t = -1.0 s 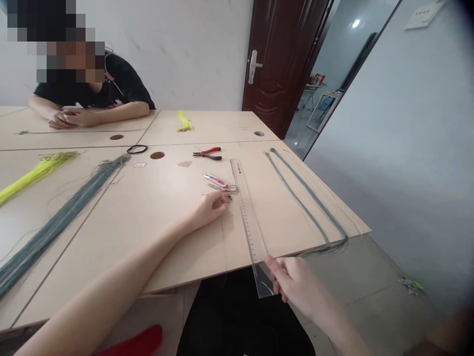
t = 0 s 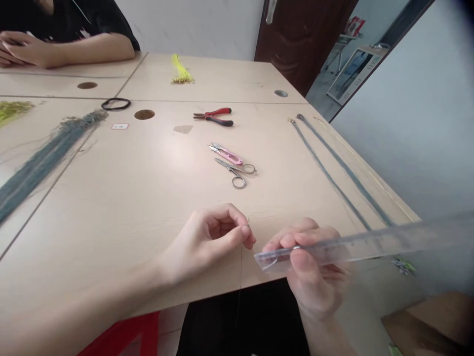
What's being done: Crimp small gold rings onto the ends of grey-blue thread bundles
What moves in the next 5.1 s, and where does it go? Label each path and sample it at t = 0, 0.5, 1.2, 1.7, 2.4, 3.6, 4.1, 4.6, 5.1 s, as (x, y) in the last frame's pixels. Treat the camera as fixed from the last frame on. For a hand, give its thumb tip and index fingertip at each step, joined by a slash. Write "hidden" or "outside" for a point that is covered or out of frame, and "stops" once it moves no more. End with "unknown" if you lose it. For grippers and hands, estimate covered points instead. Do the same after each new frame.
clear plastic ruler: (378, 243) (316, 228) (304, 231) (305, 233) (304, 233) (304, 232) (303, 232) (303, 231) (319, 227)
thin thread with gold ring: (248, 225) (252, 226) (255, 232) (256, 235) (257, 236) (257, 237) (257, 237) (257, 237) (251, 225)
left hand: (251, 228)/(248, 237) (253, 232)/(255, 240) (254, 238)/(253, 245) (254, 241)/(256, 247) (255, 244)/(257, 248) (253, 242)/(255, 249) (255, 244)/(257, 248) (254, 245)/(255, 248) (248, 228)/(247, 236)
right hand: (294, 248)/(301, 239) (296, 230)/(290, 219) (284, 238)/(281, 229) (285, 243)/(282, 232) (285, 241)/(288, 233) (285, 241)/(287, 235) (283, 236)/(288, 231) (283, 237)/(287, 231) (300, 228)/(287, 233)

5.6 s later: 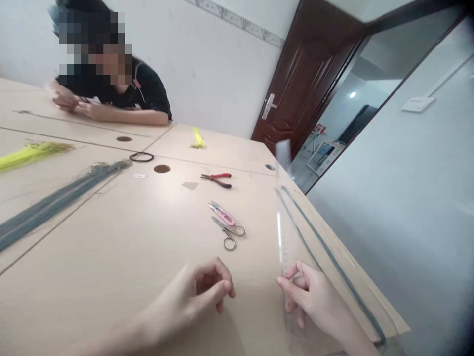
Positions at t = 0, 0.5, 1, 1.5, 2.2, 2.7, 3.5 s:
clear plastic ruler: (289, 232) (256, 222) (238, 199) stops
thin thread with gold ring: hidden hidden hidden (250, 280) (261, 292) (261, 291) (263, 303)
left hand: (231, 282)/(229, 296) (229, 289)/(227, 296) (229, 281)/(225, 289) (241, 287)/(244, 293) (261, 297)/(263, 304) (261, 295)/(263, 308) (260, 305)/(261, 317)
right hand: (275, 276)/(286, 286) (256, 248)/(262, 256) (239, 218)/(245, 221) (260, 273)/(251, 282) (263, 290)/(264, 298) (265, 292)/(264, 294) (267, 292)/(267, 303)

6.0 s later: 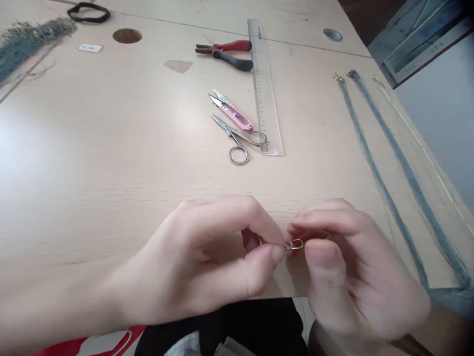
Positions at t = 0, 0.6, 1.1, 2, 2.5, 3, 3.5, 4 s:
thin thread with gold ring: (295, 244) (296, 251) (292, 254) stops
left hand: (281, 254)/(282, 265) (277, 258)/(280, 267) (278, 257)/(280, 268) (282, 261)/(282, 267) (280, 259)/(278, 269) stops
right hand: (302, 237)/(291, 236) (312, 235)/(299, 260) (301, 243)/(301, 268) (294, 253)/(297, 267) (297, 258)/(295, 271) (294, 254)/(300, 271) (295, 255)/(294, 267) (292, 252)/(296, 269)

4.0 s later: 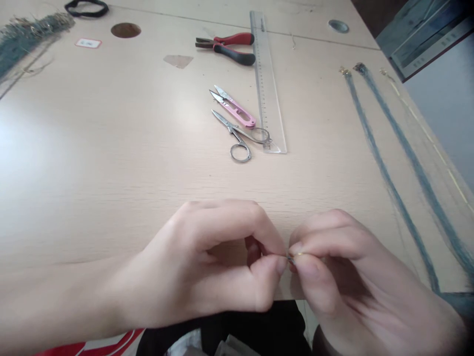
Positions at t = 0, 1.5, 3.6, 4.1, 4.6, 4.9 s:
right hand: (296, 256)/(301, 275) (295, 260)/(288, 270) outside outside (225, 65)/(230, 60) (226, 68)/(231, 65)

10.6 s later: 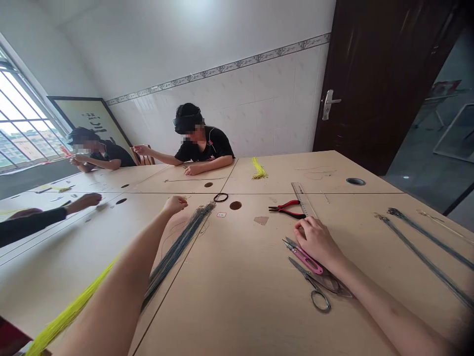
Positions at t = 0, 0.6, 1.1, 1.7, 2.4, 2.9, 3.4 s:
thin thread with gold ring: hidden hidden (86, 49) (337, 182) (430, 239) hidden hidden
left hand: (189, 203)/(187, 203) (162, 160)/(162, 161) (75, 12)/(69, 9) (338, 149)/(341, 150) unknown

